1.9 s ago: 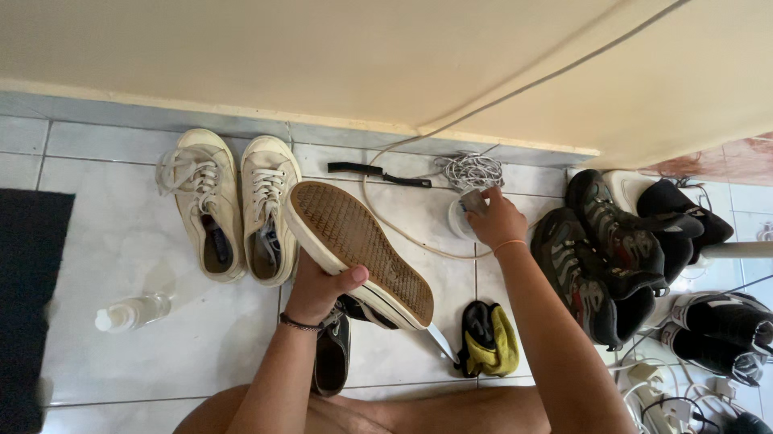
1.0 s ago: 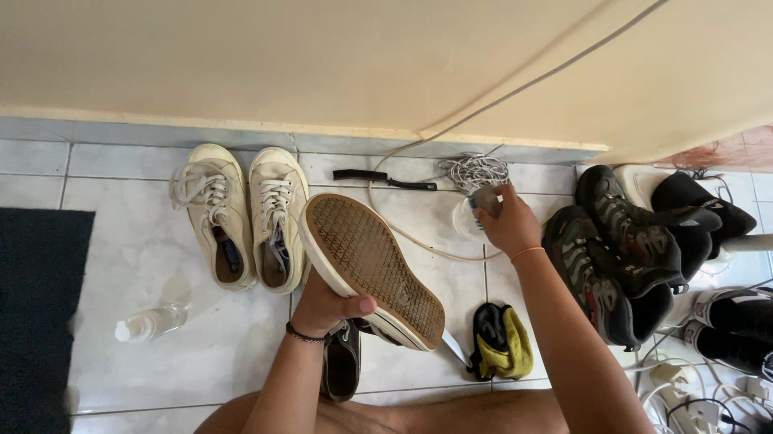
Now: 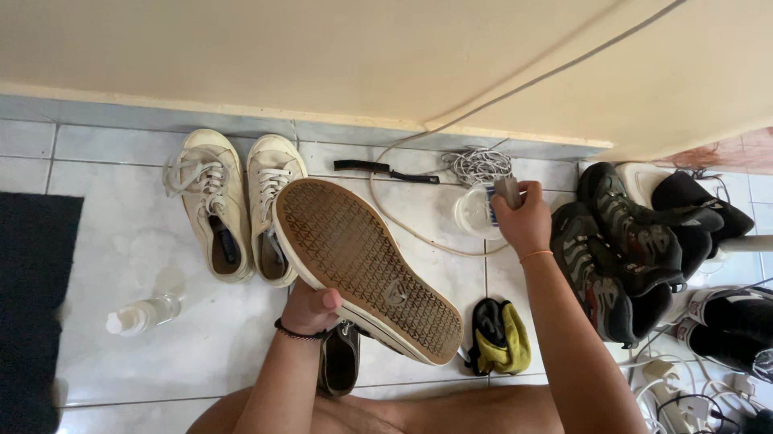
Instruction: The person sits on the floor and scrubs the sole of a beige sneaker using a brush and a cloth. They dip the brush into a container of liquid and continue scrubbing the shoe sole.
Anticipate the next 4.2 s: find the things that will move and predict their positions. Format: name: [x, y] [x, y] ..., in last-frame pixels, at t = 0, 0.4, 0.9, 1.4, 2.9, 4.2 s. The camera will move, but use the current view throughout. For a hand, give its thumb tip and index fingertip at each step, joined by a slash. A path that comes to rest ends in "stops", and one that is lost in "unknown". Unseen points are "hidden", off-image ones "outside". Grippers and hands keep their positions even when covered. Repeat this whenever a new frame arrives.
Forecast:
dark sneaker with cream trim and brown sole: [366, 271] [366, 269] [365, 272] [367, 279] [401, 426] [383, 418]
small wooden brush with blue bristles: [502, 198] [494, 203] [507, 208] [505, 322] [502, 327] [402, 425]
left hand: [352, 303]/[341, 232] [348, 297]/[333, 225] [347, 303]/[334, 227] [338, 303]/[345, 232] outside/[390, 382] outside/[381, 382]
right hand: [497, 207]/[517, 200] [494, 203]/[513, 201] [497, 226]/[522, 206] [496, 342]/[513, 328] [492, 345]/[511, 340] [410, 415]/[400, 414]

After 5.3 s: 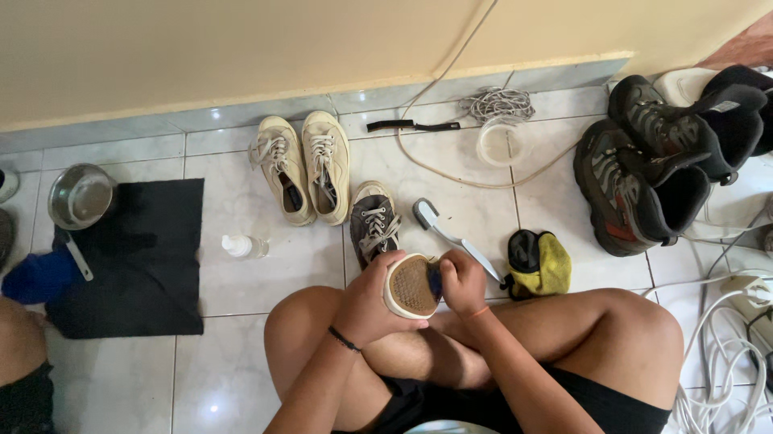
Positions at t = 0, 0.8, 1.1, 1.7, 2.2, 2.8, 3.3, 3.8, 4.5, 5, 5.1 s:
small wooden brush with blue bristles: [438, 278] [423, 299] [434, 270] [412, 293] [408, 300] [434, 278] [440, 281] [443, 282] [419, 285] [427, 281] [433, 307]
left hand: [427, 330]/[404, 260] [426, 321]/[401, 252] [433, 329]/[409, 260] [424, 326]/[402, 258] [421, 313]/[403, 256] [436, 330]/[416, 261] [442, 330]/[422, 263] [440, 333]/[423, 269] [427, 332]/[410, 264] [440, 331]/[418, 264] [441, 328]/[420, 262]
right hand: [445, 267]/[442, 272] [426, 303]/[423, 298] [439, 255]/[433, 258] [413, 294]/[413, 291] [401, 306]/[412, 300] [437, 270]/[444, 272] [446, 271]/[447, 274] [449, 274]/[449, 275] [422, 283]/[422, 283] [434, 276]/[432, 279] [441, 313]/[437, 308]

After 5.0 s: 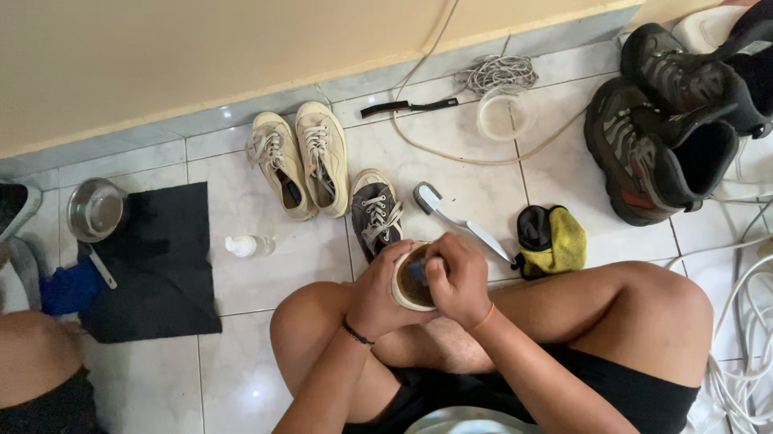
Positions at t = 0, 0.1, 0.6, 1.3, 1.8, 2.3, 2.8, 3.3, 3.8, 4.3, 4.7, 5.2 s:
small wooden brush with blue bristles: [423, 270] [430, 297] [430, 305] [442, 265] [441, 263] [441, 263] [446, 263] [441, 260] [441, 259] [430, 265] [423, 259] [415, 277]
left hand: [440, 320]/[412, 253] [441, 317]/[414, 251] [437, 313]/[412, 247] [442, 323]/[416, 256] [443, 321]/[417, 254] [446, 321]/[421, 254] [446, 323]/[421, 255] [438, 322]/[415, 249] [441, 322]/[417, 247] [441, 320]/[417, 247] [443, 313]/[414, 243] [430, 302]/[409, 250]
right hand: [428, 266]/[429, 267] [436, 303]/[435, 297] [432, 314]/[434, 303] [444, 255]/[448, 257] [443, 251]/[449, 255] [443, 251]/[448, 253] [447, 250]/[451, 253] [441, 254]/[446, 258] [442, 251]/[448, 253] [418, 266]/[430, 264] [409, 261]/[421, 256] [397, 284]/[412, 276]

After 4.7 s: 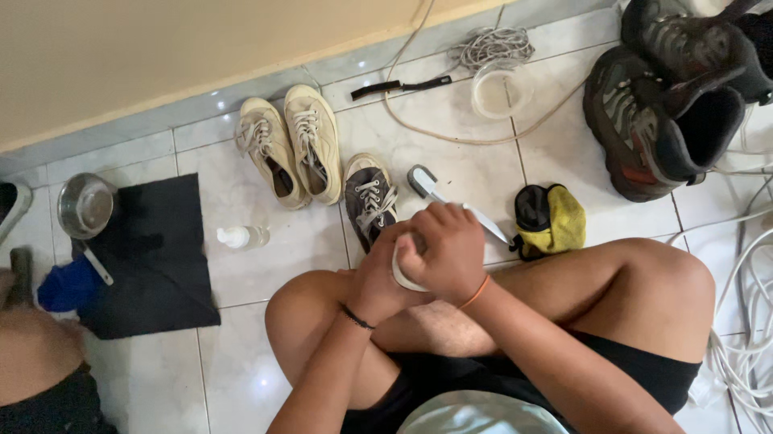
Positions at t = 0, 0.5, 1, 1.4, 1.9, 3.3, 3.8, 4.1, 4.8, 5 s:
dark sneaker with cream trim and brown sole: [401, 260] [401, 258] [419, 247] [406, 258] [412, 258] [412, 265] [413, 273] [410, 273] [410, 275] [404, 278]
small wooden brush with blue bristles: [417, 244] [409, 262] [400, 295] [413, 269] [422, 273] [438, 266] [451, 268] [481, 247] [447, 258] [424, 256]
left hand: [440, 298]/[409, 227] [427, 286]/[404, 234] [414, 281]/[404, 236] [434, 305]/[406, 237] [438, 307]/[407, 232] [423, 315]/[399, 245] [423, 329]/[383, 261] [416, 325]/[368, 272] [416, 327]/[390, 259] [414, 326]/[386, 259]
right hand: [402, 246]/[415, 241] [391, 270]/[407, 262] [387, 303]/[408, 293] [411, 268]/[418, 264] [423, 271]/[425, 270] [444, 258]/[442, 263] [457, 256]/[465, 275] [484, 246]/[484, 237] [446, 264]/[449, 242] [418, 264]/[421, 235]

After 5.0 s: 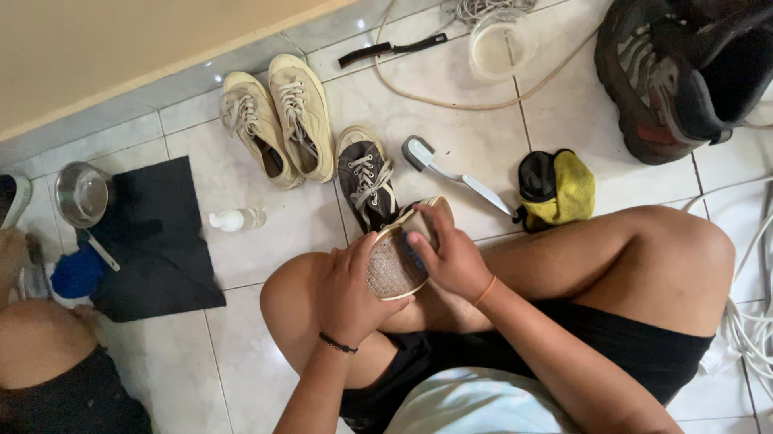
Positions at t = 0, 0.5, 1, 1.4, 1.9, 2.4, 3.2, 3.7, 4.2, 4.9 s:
dark sneaker with cream trim and brown sole: [396, 256] [401, 252] [402, 251] [402, 251] [406, 252] [405, 253] [404, 250] [401, 253] [404, 242] [403, 245]
small wooden brush with blue bristles: [417, 233] [418, 249] [421, 250] [427, 247] [436, 239] [430, 227] [435, 237] [421, 227] [410, 250] [417, 245]
right hand: [410, 242]/[413, 211] [416, 262]/[419, 230] [423, 261]/[426, 229] [428, 261]/[430, 229] [435, 247]/[443, 218] [428, 236]/[436, 208] [434, 247]/[443, 221] [419, 236]/[427, 206] [408, 268]/[412, 231] [411, 262]/[415, 226]

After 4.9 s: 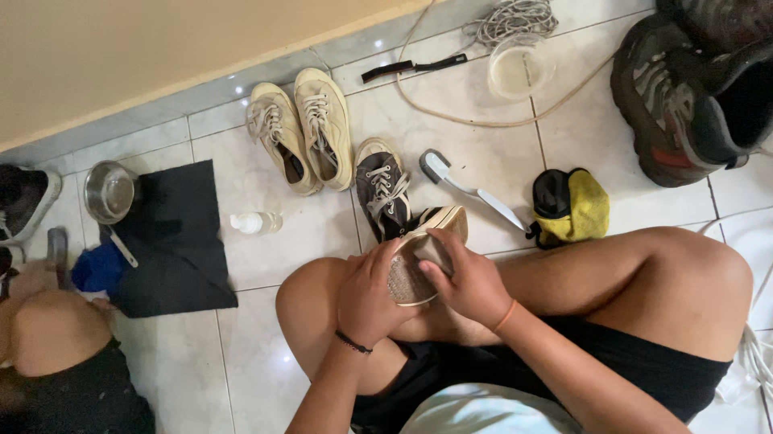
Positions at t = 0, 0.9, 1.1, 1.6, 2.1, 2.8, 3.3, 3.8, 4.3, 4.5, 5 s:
small wooden brush with blue bristles: [430, 256] [432, 269] [446, 237] [438, 237] [439, 241] [415, 286] [425, 265] [423, 249] [447, 243] [465, 246] [464, 245]
left hand: [422, 307]/[402, 243] [414, 312]/[402, 244] [422, 313]/[407, 244] [425, 314]/[403, 243] [425, 312]/[405, 246] [412, 294]/[391, 238] [435, 302]/[392, 238] [422, 305]/[407, 249] stops
right hand: [424, 272]/[429, 237] [429, 288]/[434, 252] [440, 252]/[450, 223] [432, 251]/[442, 223] [433, 254]/[443, 226] [414, 306]/[418, 270] [421, 282]/[430, 246] [415, 267]/[422, 228] [438, 257]/[448, 224] [461, 256]/[470, 235] [461, 255]/[468, 235]

